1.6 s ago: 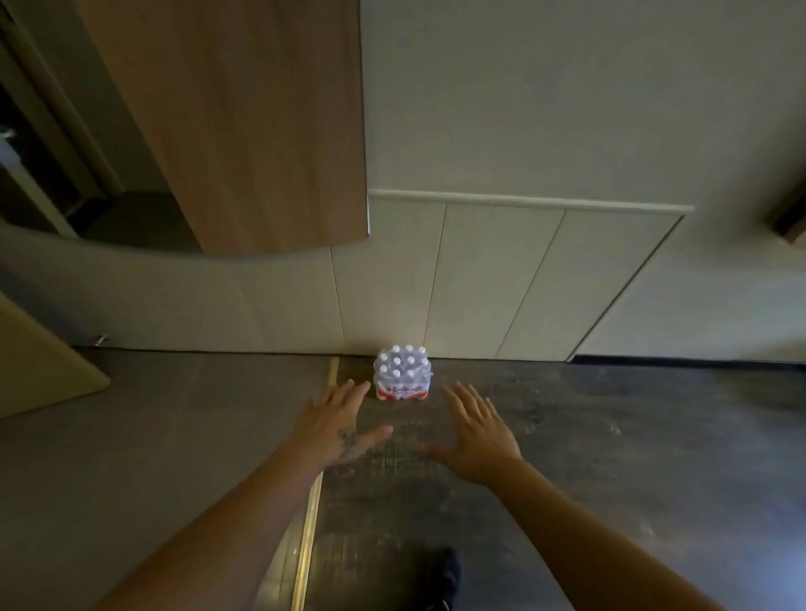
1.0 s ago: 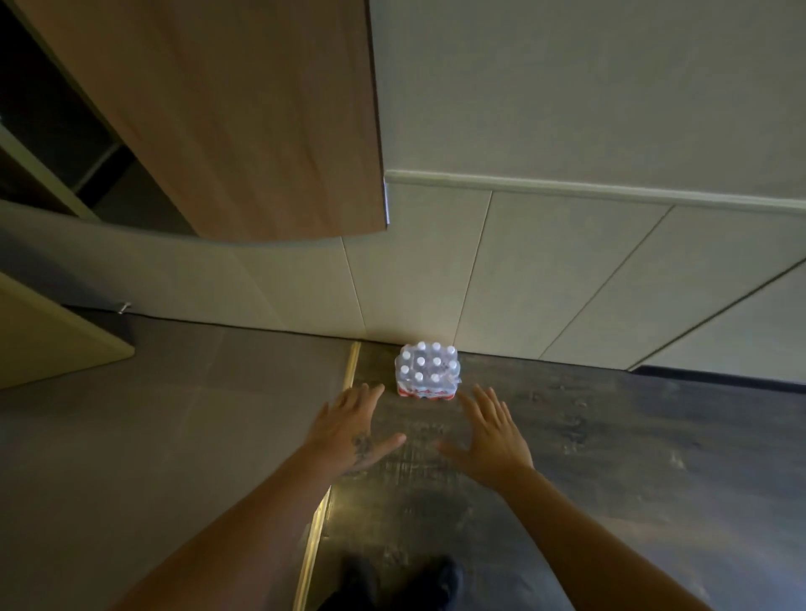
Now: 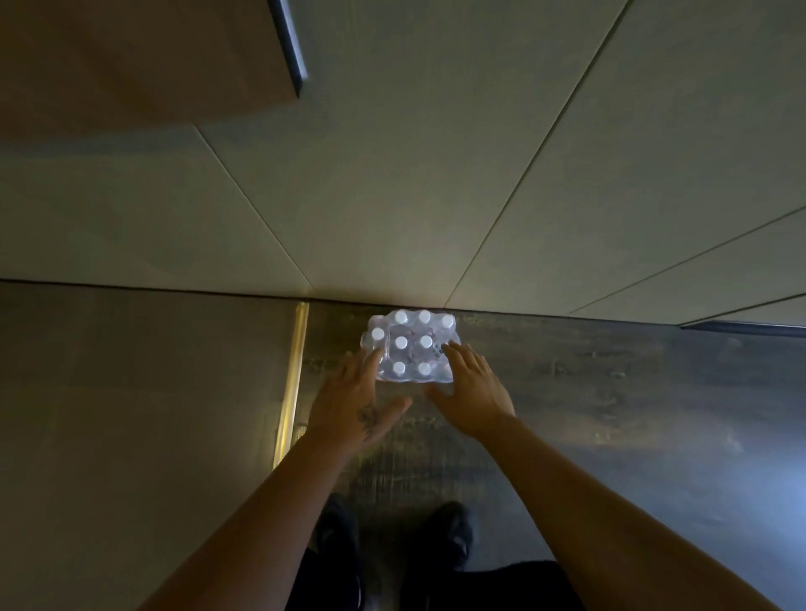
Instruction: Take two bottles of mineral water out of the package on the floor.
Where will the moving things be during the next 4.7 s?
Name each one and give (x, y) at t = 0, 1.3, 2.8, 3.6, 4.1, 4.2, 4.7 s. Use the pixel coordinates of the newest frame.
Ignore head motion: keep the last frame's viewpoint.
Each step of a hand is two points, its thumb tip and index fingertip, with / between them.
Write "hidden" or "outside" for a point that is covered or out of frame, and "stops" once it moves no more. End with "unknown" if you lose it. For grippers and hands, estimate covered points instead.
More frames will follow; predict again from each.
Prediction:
clear water bottle with red-white label: (379, 340) (379, 340) (399, 316) (393, 316) (395, 315) (396, 314) (395, 308)
clear water bottle with red-white label: hidden hidden (424, 346) (420, 340) (426, 321) stops
left hand: (413, 391)/(381, 343) (412, 367)/(390, 326) (416, 355)/(402, 329) (414, 359)/(406, 336) (414, 360)/(405, 334) (414, 358)/(404, 330) (413, 351)/(404, 327)
right hand: (424, 384)/(444, 341) (399, 336)/(402, 319) (418, 352)/(424, 332) (418, 330)/(428, 323) (436, 299)/(439, 294) (433, 300)/(434, 293) (427, 298)/(424, 287)

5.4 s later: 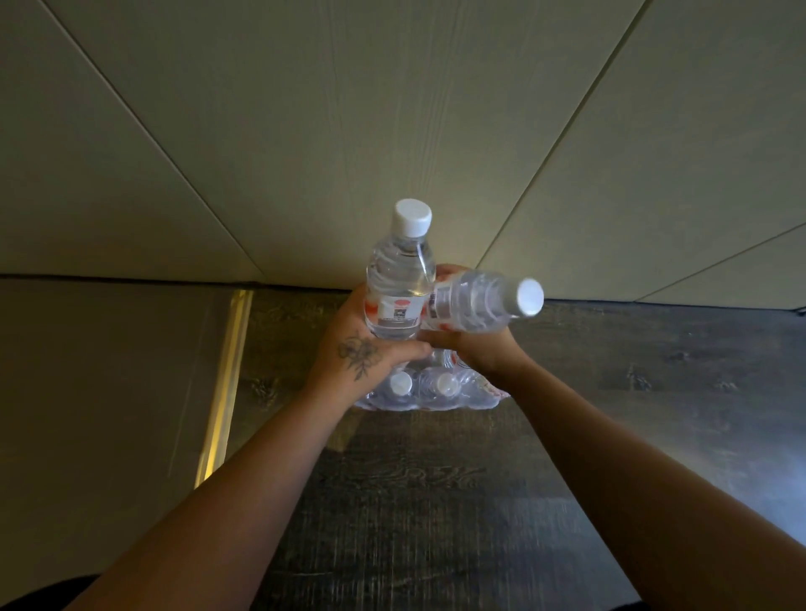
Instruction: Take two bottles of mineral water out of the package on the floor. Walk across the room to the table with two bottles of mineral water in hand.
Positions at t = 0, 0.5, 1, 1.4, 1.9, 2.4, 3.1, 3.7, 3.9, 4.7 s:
clear water bottle with red-white label: (399, 287) (374, 258) (384, 247) hidden hidden hidden hidden hidden hidden hidden
clear water bottle with red-white label: (467, 304) (485, 278) (500, 264) hidden hidden hidden hidden hidden hidden hidden
left hand: (430, 352)/(406, 305) (421, 333)/(395, 277) (458, 332)/(409, 270) unknown
right hand: (420, 339)/(431, 311) (451, 332)/(445, 302) (474, 348)/(463, 303) unknown

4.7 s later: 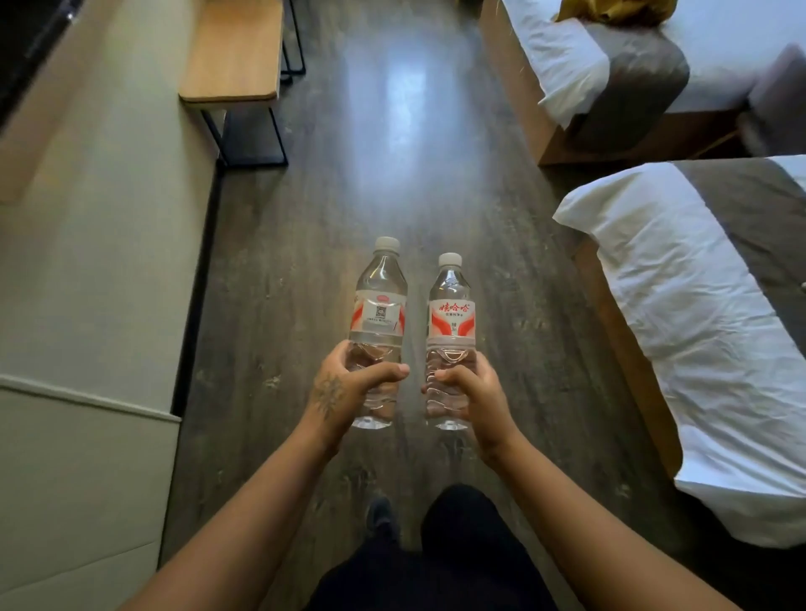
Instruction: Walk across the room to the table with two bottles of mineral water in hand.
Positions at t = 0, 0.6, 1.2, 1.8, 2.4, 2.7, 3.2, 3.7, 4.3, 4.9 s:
clear water bottle with red-white label: (377, 331) (389, 142) (363, 38) outside outside outside outside outside outside outside
clear water bottle with red-white label: (450, 340) (447, 165) (413, 62) outside outside outside outside outside outside outside
left hand: (406, 371)/(385, 348) (414, 157)/(397, 164) (381, 42)/(368, 59) outside outside outside outside outside outside outside
right hand: (437, 376)/(439, 353) (440, 184)/(439, 181) (405, 71)/(409, 80) (388, 6)/(391, 13) outside outside outside outside outside outside

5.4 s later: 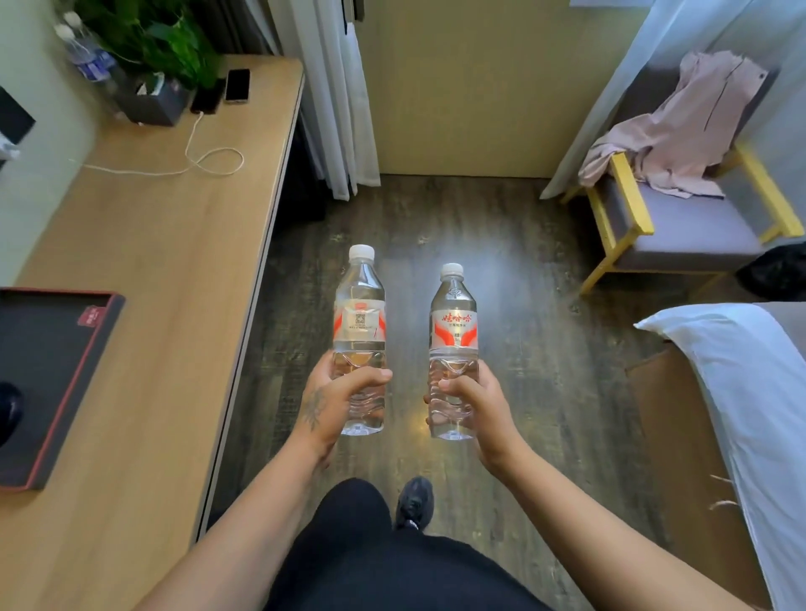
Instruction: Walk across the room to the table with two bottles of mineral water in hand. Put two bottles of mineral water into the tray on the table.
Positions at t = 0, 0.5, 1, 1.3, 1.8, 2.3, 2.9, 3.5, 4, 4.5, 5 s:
clear water bottle with red-white label: (359, 339) (363, 217) (327, 145) (279, 131) (178, 189) (117, 297) (28, 289) outside outside outside outside
clear water bottle with red-white label: (453, 349) (438, 229) (398, 149) (349, 126) (230, 153) (156, 240) (90, 243) (33, 240) outside outside outside
left hand: (385, 375)/(372, 349) (381, 236)/(375, 231) (342, 161)/(339, 161) (301, 141)/(295, 149) (216, 180)/(196, 204) (155, 266)/(142, 303) (62, 267)/(63, 292) (10, 253)/(10, 280) outside outside outside
right hand: (443, 388)/(440, 366) (425, 249)/(427, 247) (384, 163)/(390, 172) (343, 138)/(347, 149) (244, 165)/(241, 176) (182, 243)/(180, 259) (114, 257)/(113, 264) (53, 243)/(63, 259) outside outside (7, 299)/outside

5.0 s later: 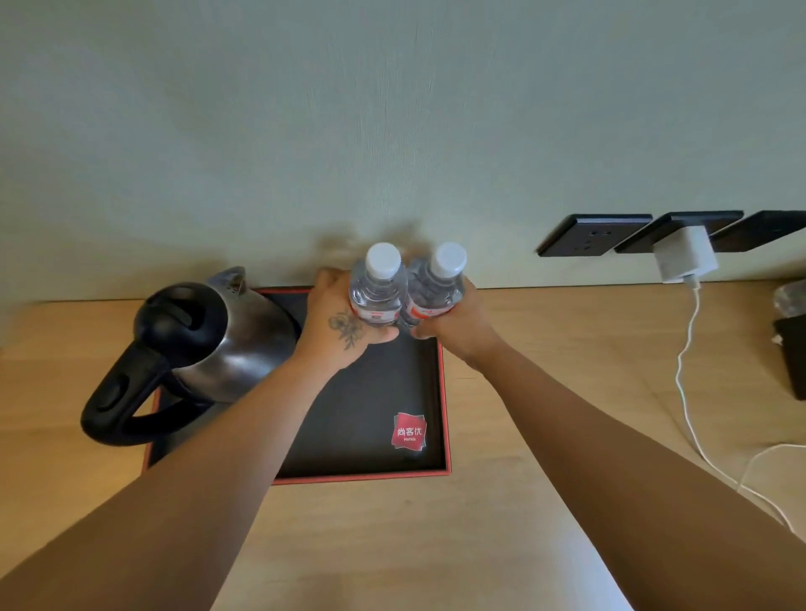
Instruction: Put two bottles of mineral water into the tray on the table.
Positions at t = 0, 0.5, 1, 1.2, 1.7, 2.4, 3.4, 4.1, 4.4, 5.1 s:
clear water bottle with red-white label: (379, 295) (372, 299) (371, 301) (367, 303) (372, 305) (371, 303) (367, 304) (373, 298) (374, 301) (375, 341)
clear water bottle with red-white label: (433, 292) (426, 296) (421, 296) (422, 299) (422, 301) (423, 301) (422, 299) (421, 299) (422, 299) (427, 330)
left hand: (398, 335)/(380, 281) (391, 335)/(360, 280) (372, 294)/(389, 239) (378, 292)/(368, 257) (393, 292)/(367, 256) (404, 279)/(349, 259) (391, 299)/(380, 247) (390, 277)/(366, 262) (391, 275)/(373, 262) (388, 267)/(342, 188)
right hand: (414, 336)/(422, 282) (408, 333)/(425, 278) (417, 281)/(425, 249) (416, 280)/(426, 257) (415, 281)/(427, 260) (416, 283)/(428, 257) (412, 285)/(423, 259) (414, 281)/(424, 256) (417, 281)/(432, 249) (438, 280)/(473, 216)

